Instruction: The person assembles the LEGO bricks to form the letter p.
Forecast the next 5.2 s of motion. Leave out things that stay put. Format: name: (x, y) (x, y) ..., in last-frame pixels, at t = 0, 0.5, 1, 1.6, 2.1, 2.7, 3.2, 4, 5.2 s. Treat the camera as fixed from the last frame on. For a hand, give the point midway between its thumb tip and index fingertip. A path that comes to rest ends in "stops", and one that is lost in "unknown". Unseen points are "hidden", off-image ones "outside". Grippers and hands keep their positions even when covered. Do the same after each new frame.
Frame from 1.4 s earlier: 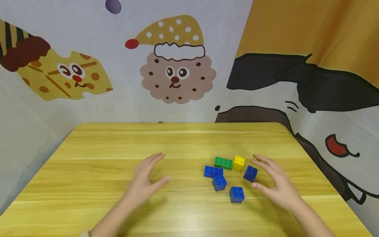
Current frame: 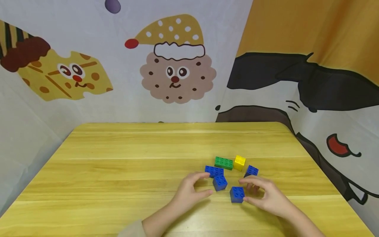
blue square brick: (220, 183) (220, 183) (220, 182) (219, 183) (210, 182) (194, 184) (184, 185) (181, 186) (181, 190)
blue square brick: (237, 194) (237, 194) (237, 194) (237, 194) (236, 190) (227, 185) (216, 179) (198, 175) (182, 179)
left hand: (213, 184) (218, 184) (221, 184) (219, 183) (210, 183) (193, 185) (183, 186) (179, 188) (179, 188)
right hand: (243, 192) (242, 194) (241, 195) (242, 195) (241, 191) (232, 185) (221, 179) (201, 175) (185, 179)

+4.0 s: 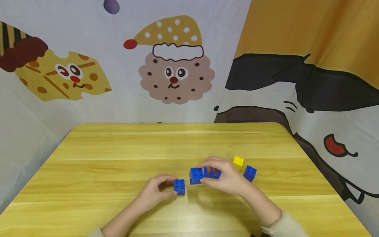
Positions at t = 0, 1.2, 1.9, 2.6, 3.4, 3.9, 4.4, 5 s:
blue square brick: (197, 176) (181, 180) stops
right hand: (199, 176) (183, 179) (182, 181) (183, 182) (182, 183) (182, 182) (185, 182) (202, 178)

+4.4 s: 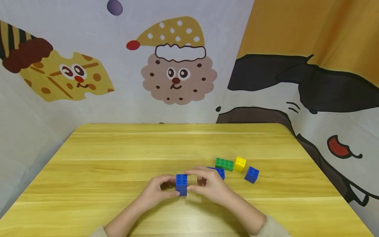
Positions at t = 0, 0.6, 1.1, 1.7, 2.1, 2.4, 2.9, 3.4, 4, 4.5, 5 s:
long flat blue brick: (219, 172) (219, 172) (219, 172) (214, 173) (214, 172) (214, 172) (215, 173) (212, 171) (205, 173) (197, 174) (191, 173)
right hand: (186, 182) (204, 179) (215, 176) (218, 175) (218, 174) (218, 175) (217, 175) (216, 173) (209, 173) (202, 173) (195, 174)

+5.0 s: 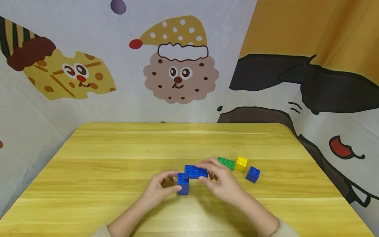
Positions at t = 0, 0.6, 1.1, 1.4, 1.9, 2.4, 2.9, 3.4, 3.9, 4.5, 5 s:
long flat blue brick: (196, 172) (190, 175) stops
right hand: (197, 173) (191, 175) (189, 177) (189, 177) (189, 178) (189, 178) (190, 178) (202, 176) (224, 173) (239, 164) (243, 162)

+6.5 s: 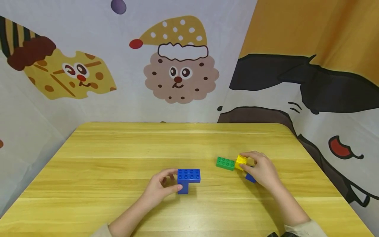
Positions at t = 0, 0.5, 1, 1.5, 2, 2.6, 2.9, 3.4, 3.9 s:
yellow square brick: (241, 163) (240, 161) (237, 160) (226, 160) (212, 161) (198, 166) (192, 168) (186, 170) (185, 171)
right hand: (242, 161) (241, 160) (238, 159) (227, 160) (213, 162) (196, 166) (190, 168) (184, 169) (183, 170)

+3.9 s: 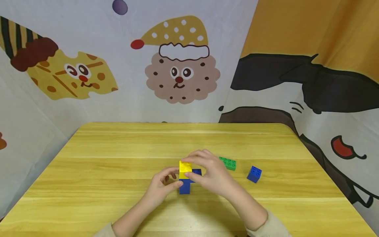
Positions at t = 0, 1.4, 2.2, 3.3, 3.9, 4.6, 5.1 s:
right hand: (184, 169) (183, 170) (183, 169) (210, 172) (232, 178) (254, 173) (257, 173)

